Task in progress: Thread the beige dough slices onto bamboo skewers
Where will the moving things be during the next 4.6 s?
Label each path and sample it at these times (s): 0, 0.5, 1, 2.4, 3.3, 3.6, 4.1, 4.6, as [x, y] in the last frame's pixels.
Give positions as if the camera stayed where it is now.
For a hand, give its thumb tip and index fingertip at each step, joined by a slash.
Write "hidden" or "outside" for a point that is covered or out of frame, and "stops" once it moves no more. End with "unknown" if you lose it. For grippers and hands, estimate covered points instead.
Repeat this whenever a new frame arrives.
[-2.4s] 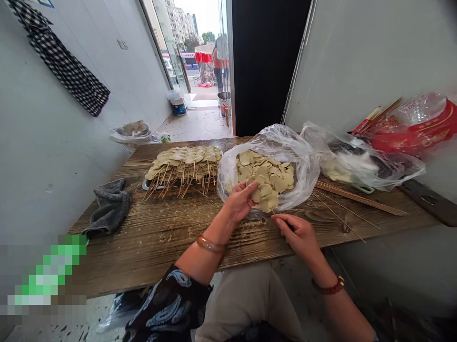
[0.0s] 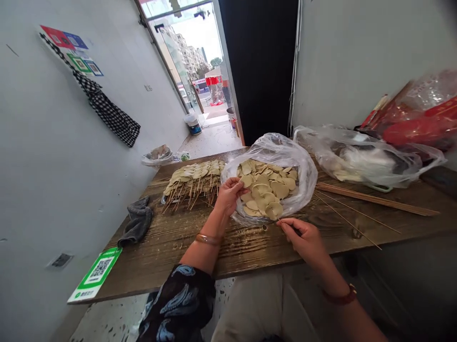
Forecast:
bamboo skewer with dough slices: [268, 208] [264, 210] [263, 209] [260, 211] [260, 208] [258, 209] [260, 206] [253, 205]
beige dough slice: [246, 181] [239, 184] [240, 184] [241, 188] [246, 187] [244, 188] [247, 189] [243, 191]
left hand: [245, 183]/[241, 182] [238, 185]/[236, 184] [242, 186]/[239, 186] [240, 187]/[239, 188] [242, 188]/[249, 187] [241, 188]/[249, 187] [241, 185]/[251, 185] [246, 192]/[254, 189]
right hand: [282, 225]/[276, 225] [278, 230]/[275, 229] [277, 230]/[273, 228] [278, 232]/[274, 228] [278, 231]/[275, 227] [275, 232]/[272, 229] [276, 229]/[273, 225] [266, 227]/[265, 226]

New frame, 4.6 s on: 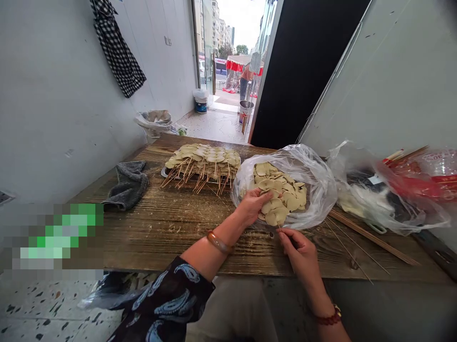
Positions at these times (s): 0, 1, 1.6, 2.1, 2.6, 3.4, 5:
bamboo skewer with dough slices: [273, 208] [272, 206] [278, 205] [282, 204] [283, 204] [279, 205] [211, 158]
beige dough slice: [268, 191] [269, 189] [275, 189] [278, 192] [279, 192] [276, 189] [204, 155]
left hand: [275, 193]/[279, 192] [271, 186]/[274, 187] [271, 185]/[280, 189] [289, 206]/[285, 207] [290, 206]/[286, 207] [279, 194]/[279, 195] [267, 194]/[267, 196]
right hand: [281, 234]/[276, 232] [280, 236]/[274, 235] [286, 233]/[279, 233] [288, 231]/[282, 232] [288, 230]/[281, 233] [286, 232]/[280, 231] [225, 167]/[227, 174]

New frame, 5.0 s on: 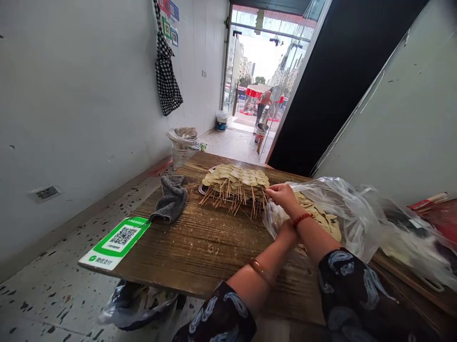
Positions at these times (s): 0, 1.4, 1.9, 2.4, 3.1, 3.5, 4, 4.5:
thin bamboo skewer: [442, 305] [442, 305] [428, 291] outside [383, 259] [380, 256] [384, 260] [388, 260]
beige dough slice: hidden hidden hidden [315, 229] [319, 226] [317, 221] stops
left hand: [308, 222]/[306, 224] [314, 215]/[309, 214] [314, 239]/[312, 237] [313, 239]/[314, 240] [319, 221]/[308, 218] [317, 218]/[305, 214] [318, 221]/[310, 214] [320, 223]/[313, 218]
right hand: [265, 189]/[266, 196] [375, 267]/[376, 273] [389, 287]/[386, 284] [431, 317]/[417, 309] [328, 270]/[317, 262] [328, 270]/[316, 259] [328, 270]/[317, 256] [328, 268]/[317, 254]

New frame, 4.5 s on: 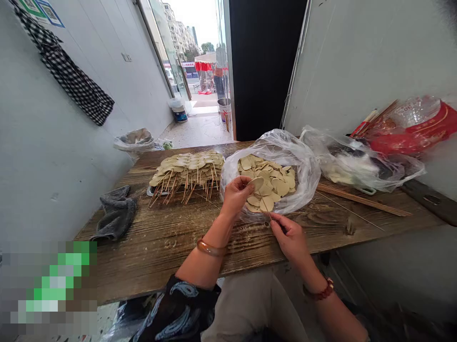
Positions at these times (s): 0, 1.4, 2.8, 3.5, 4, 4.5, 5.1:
thin bamboo skewer: [265, 205] [265, 205] [271, 201] [272, 202] [281, 200] [279, 200] [262, 206]
beige dough slice: [257, 183] [259, 189] [273, 200] [273, 201] [281, 200] [280, 202] [265, 210]
beige dough slice: hidden hidden hidden hidden [265, 201] [262, 192] [250, 179]
left hand: [257, 186]/[253, 183] [258, 188]/[252, 186] [274, 200]/[268, 199] [276, 198]/[269, 206] [269, 214]/[268, 208] [260, 192]/[259, 195] [248, 181]/[244, 179]
right hand: [272, 222]/[264, 213] [272, 222]/[265, 213] [277, 218]/[271, 213] [278, 218]/[272, 217] [287, 217]/[280, 212] [284, 219]/[277, 214] [272, 223]/[266, 223]

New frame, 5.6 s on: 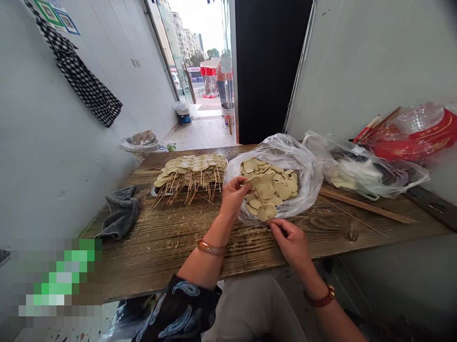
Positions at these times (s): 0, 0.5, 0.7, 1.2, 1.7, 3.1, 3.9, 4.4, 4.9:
thin bamboo skewer: [264, 207] [265, 206] [264, 207] [266, 207] [268, 206] [266, 204] [289, 198] [286, 198] [282, 199]
beige dough slice: [266, 212] [268, 211] [267, 212] [268, 211] [270, 211] [266, 206] [289, 206] [287, 206] [283, 207]
beige dough slice: [253, 180] [257, 184] [257, 185] [260, 187] [265, 191] [264, 191] [289, 191] [286, 192] [282, 192]
left hand: [253, 184]/[249, 183] [256, 186]/[252, 186] [255, 186]/[250, 185] [260, 188]/[254, 188] [264, 192]/[259, 191] [266, 190]/[268, 188] [257, 189]/[258, 188] [259, 195]/[262, 189] [260, 196]/[261, 192]
right hand: [273, 225]/[267, 225] [274, 224]/[268, 225] [274, 226]/[267, 225] [274, 225]/[267, 224] [275, 224]/[269, 223] [275, 223]/[270, 224] [292, 219]/[287, 216] [289, 220]/[284, 216] [286, 220]/[280, 216]

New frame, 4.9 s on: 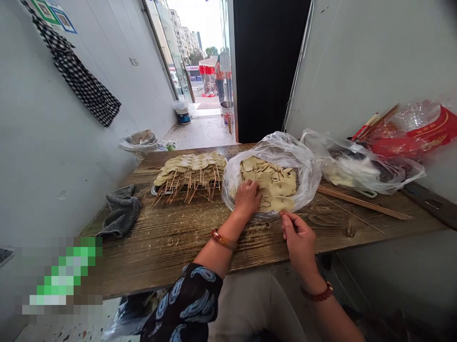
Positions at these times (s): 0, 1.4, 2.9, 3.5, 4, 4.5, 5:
thin bamboo skewer: [281, 197] [260, 205] [258, 204] [260, 204] [263, 203] stops
beige dough slice: [282, 204] [264, 214] [263, 214] [265, 213] [267, 212] stops
beige dough slice: [281, 190] [258, 202] [257, 202] [259, 200] [261, 198] [267, 197] [265, 199]
beige dough slice: [256, 187] [245, 177] [248, 179] [251, 181] [255, 182] [259, 187] [262, 188]
left hand: [259, 194]/[260, 190] [245, 179]/[246, 176] [245, 179]/[242, 180] [249, 180]/[247, 180] [253, 183]/[249, 183] [256, 182]/[259, 183] [260, 188]/[258, 187]
right hand: [285, 217]/[279, 213] [270, 225]/[266, 227] [270, 226]/[264, 227] [272, 224]/[266, 225] [273, 223]/[267, 224] [277, 221]/[271, 220] [276, 221]/[270, 222]

